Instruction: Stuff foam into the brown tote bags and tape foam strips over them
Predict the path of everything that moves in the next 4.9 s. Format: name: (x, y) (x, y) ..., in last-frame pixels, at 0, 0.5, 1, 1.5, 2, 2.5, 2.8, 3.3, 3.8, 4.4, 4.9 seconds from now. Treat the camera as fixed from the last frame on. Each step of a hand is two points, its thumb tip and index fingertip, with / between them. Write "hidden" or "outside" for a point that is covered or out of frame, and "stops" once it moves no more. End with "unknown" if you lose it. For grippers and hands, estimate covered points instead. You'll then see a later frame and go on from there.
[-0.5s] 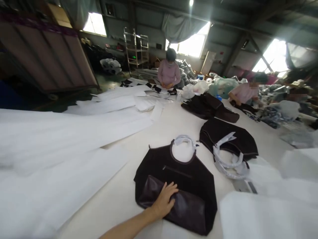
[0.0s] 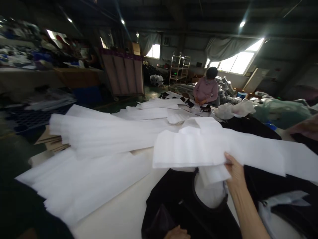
bunch of long white foam strips: (224, 147) (180, 105) (163, 148) (167, 147) (164, 144) stops
short white foam piece: hidden hidden (167, 130) (166, 125) (162, 126) (148, 109) (153, 120) (158, 151) (170, 151) (140, 150) (160, 134)
white foam insert with cut corners: hidden hidden hidden hidden (178, 138) (185, 131) (157, 166) (162, 187) (179, 183) outside outside
left hand: outside (166, 200)/(170, 192) (150, 146)/(149, 136) (160, 145)/(160, 145) (162, 120)/(160, 121) (149, 125)/(148, 118) (166, 148)/(161, 132) (158, 173)/(161, 163) (163, 163)/(164, 173) (144, 134)/(141, 127) (159, 159)/(165, 156)
right hand: (225, 153)/(229, 149) (192, 115)/(193, 112) (172, 145)/(173, 146) (175, 144)/(177, 148) (181, 137)/(183, 138) (208, 110)/(211, 113) (154, 121)/(155, 118) (169, 175)/(175, 167) (194, 181)/(196, 180) outside unknown

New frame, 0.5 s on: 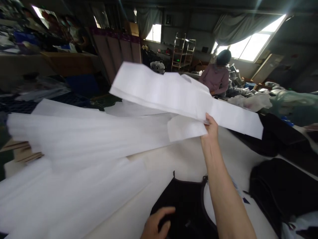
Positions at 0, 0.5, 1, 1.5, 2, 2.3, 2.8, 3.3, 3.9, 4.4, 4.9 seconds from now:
bunch of long white foam strips: (186, 100) (165, 146) (169, 145) stops
short white foam piece: hidden (171, 130) (169, 124) (164, 126) (146, 107) (152, 124) (160, 171) (177, 168) (138, 154) (162, 135) (162, 135)
white foam insert with cut corners: hidden hidden hidden (184, 141) (199, 140) (160, 222) (166, 225) (190, 216) outside outside outside
left hand: (171, 222)/(175, 210) (149, 157)/(147, 145) (162, 150)/(162, 149) (165, 119)/(162, 119) (147, 129)/(146, 118) (173, 172)/(164, 143) (161, 228)/(165, 194) (169, 200)/(170, 209) (141, 138)/(138, 128) (161, 165)/(168, 160) (156, 135)/(156, 130)
right hand: (205, 115)/(206, 111) (176, 147)/(177, 148) (179, 147)/(182, 151) (187, 141)/(190, 141) (237, 113)/(239, 116) (154, 135)/(155, 127) (178, 210)/(184, 191) (214, 219)/(214, 211) outside unknown

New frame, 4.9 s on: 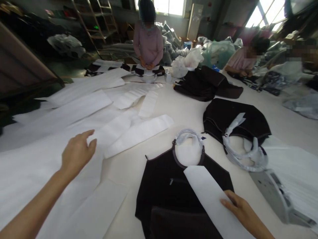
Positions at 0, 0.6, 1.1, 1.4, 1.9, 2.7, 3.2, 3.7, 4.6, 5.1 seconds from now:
brown tote bag with wrapped handles: (179, 199) (185, 199) (194, 198) (189, 196) (189, 200) (185, 205) (187, 209) (195, 211) (191, 210) (193, 207)
white foam insert with cut corners: (214, 199) (237, 211) (274, 169) (220, 141) (195, 146) (190, 156) (178, 162) (185, 168) (181, 165) (180, 167)
left hand: (98, 140)/(98, 135) (175, 142)/(175, 139) (179, 165)/(177, 166) (170, 199)/(179, 189) (177, 176)/(177, 169) (174, 181)/(177, 180) (174, 182)/(179, 182) (176, 186)/(179, 185) (175, 181)/(178, 179) (175, 184)/(179, 180)
right hand: (221, 199)/(222, 204) (250, 210)/(244, 211) (289, 180)/(285, 177) (236, 147)/(233, 145) (203, 145)/(201, 146) (197, 156)/(193, 154) (184, 160)/(182, 160) (188, 166)/(184, 167) (200, 168)/(197, 164) (195, 168)/(193, 163)

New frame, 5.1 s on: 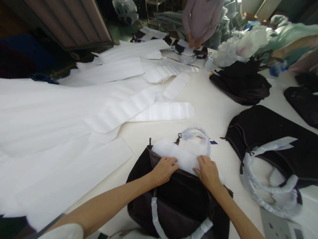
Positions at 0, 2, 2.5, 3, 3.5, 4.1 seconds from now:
brown tote bag with wrapped handles: (179, 199) (178, 194) (175, 197) (178, 200) (178, 204) (172, 196)
white foam insert with cut corners: (181, 158) (177, 155) (188, 151) stops
white foam insert with cut corners: hidden (205, 152) (202, 129) (184, 160) (184, 161) (183, 158)
left hand: (171, 171)/(176, 169) (155, 149)/(161, 142) (171, 170)/(170, 164) (161, 172)/(165, 167) (157, 152)/(153, 153) (157, 150)/(150, 150)
right hand: (196, 167)/(196, 162) (213, 166)/(207, 160) (216, 149)/(211, 143) (196, 166)/(192, 164) (197, 167)/(195, 166) (218, 179)/(214, 180)

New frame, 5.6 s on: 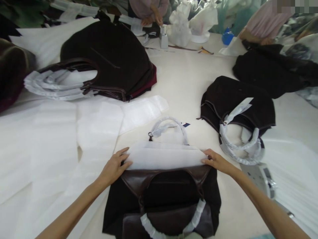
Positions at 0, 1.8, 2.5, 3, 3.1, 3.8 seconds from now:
brown tote bag with wrapped handles: (164, 199) (168, 203) (171, 206) (173, 205) (173, 205) (168, 205)
white foam insert with cut corners: (164, 145) (155, 152) (151, 159) (156, 161) (156, 162) hidden
white foam insert with cut corners: (165, 158) (160, 166) (168, 177) (168, 177) (168, 177) (165, 165)
left hand: (131, 161)/(128, 163) (144, 161)/(147, 162) (151, 178)/(154, 177) (152, 176)/(153, 174) (150, 174)/(152, 173) (151, 158)/(152, 163)
right hand: (202, 161)/(199, 158) (166, 159)/(167, 156) (172, 161)/(170, 155) (172, 165)/(166, 162) (171, 166)/(165, 164) (184, 159)/(183, 159)

